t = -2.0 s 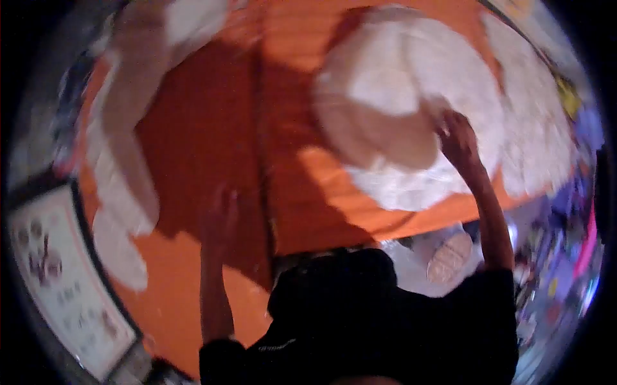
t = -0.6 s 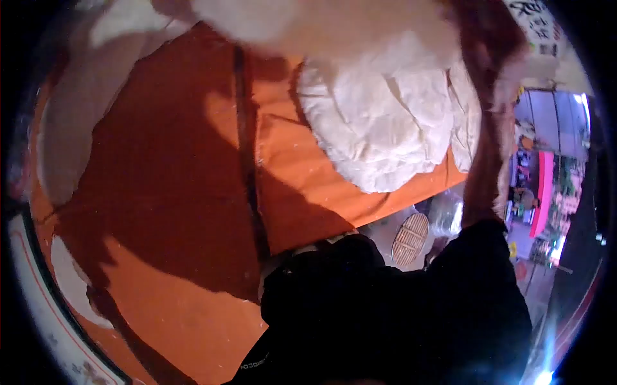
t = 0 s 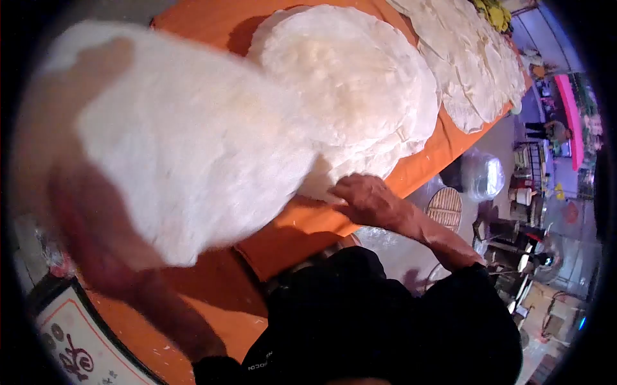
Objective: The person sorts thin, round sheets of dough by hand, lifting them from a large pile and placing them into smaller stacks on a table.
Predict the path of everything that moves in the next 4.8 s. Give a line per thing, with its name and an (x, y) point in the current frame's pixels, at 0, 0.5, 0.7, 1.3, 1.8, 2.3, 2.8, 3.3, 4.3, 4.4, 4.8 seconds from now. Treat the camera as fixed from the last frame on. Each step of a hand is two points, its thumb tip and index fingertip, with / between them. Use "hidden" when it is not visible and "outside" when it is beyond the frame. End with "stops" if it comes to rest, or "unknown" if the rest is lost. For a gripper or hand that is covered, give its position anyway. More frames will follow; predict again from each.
thin round dough sheet: (174, 140) (332, 83) (332, 83) (332, 83) (332, 83) (332, 83) (332, 83) hidden hidden hidden hidden
thin round dough sheet: (89, 175) (89, 175) (89, 175) (92, 157) (194, 193) (192, 190) (369, 27) (364, 60) hidden hidden hidden
thin round dough sheet: hidden hidden hidden hidden hidden hidden (174, 195) (161, 147) (345, 53) stops
thin round dough sheet: (84, 229) (84, 229) (84, 229) (84, 229) (84, 229) (84, 229) (84, 229) (84, 227) (83, 224) (84, 224) (108, 209)
left hand: (96, 206)/(101, 181) (260, 172)/(257, 165) (170, 181)/(166, 177) (112, 203)/(105, 195) (240, 251)/(227, 230) (226, 236)/(210, 221) (145, 257)/(130, 239) (86, 125)/(96, 108) (109, 225)/(101, 225) (107, 227)/(100, 227) (122, 226)/(122, 229)
right hand: (340, 207)/(335, 192) (348, 128)/(354, 84) (345, 127)/(347, 85) (345, 126)/(342, 86) (245, 171)/(237, 179) (226, 196)/(220, 183) outside (350, 113)/(350, 89) (345, 114)/(333, 87) (347, 114)/(333, 87) (307, 135)/(299, 118)

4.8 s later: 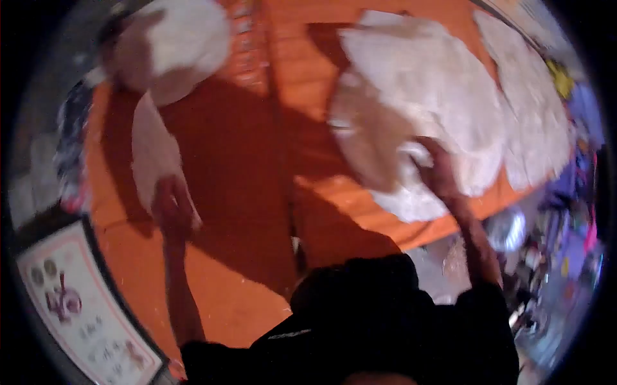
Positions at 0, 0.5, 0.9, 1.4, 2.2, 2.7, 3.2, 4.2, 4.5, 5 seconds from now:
thin round dough sheet: (159, 159) (368, 129) (417, 33) (417, 40) (428, 114) (428, 114) (428, 114) hidden hidden hidden
thin round dough sheet: (174, 48) (174, 48) (174, 48) (174, 48) (174, 48) (173, 38) outside (438, 117) (434, 108) (434, 108)
left hand: (180, 185)/(178, 189) (349, 238)/(345, 233) (287, 179)/(279, 167) (283, 178)/(279, 168) (265, 151)/(260, 138) (216, 67)/(212, 55) unknown
right hand: (413, 158)/(411, 139) (473, 157)/(465, 128) (463, 96)/(467, 73) (501, 80)/(497, 68) (422, 133)/(440, 98) (421, 132)/(439, 97) (439, 146)/(453, 125) (463, 284)/(466, 279) (490, 268)/(491, 264) (533, 209)/(530, 208)

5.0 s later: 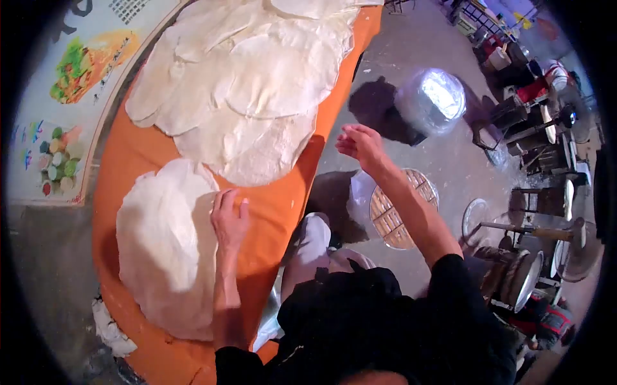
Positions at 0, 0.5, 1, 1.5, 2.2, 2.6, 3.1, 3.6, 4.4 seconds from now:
thin round dough sheet: (246, 144) (246, 144) (259, 122) (255, 118) (231, 86) (238, 24) outside outside outside
thin round dough sheet: (280, 75) (280, 74) (293, 52) (296, 53) (304, 50) (358, 18) outside (294, 46) (294, 46)
left hand: (243, 203)/(235, 191) (251, 147)/(247, 134) (302, 142)/(298, 132) (293, 130)/(290, 123) (214, 95)/(207, 91) (216, 6)/(205, 13) outside unknown
right hand: (347, 128)/(344, 131) (322, 62)/(324, 68) (340, 42)/(345, 46) (343, 40)/(344, 45) (344, 38)/(345, 43) outside outside unknown

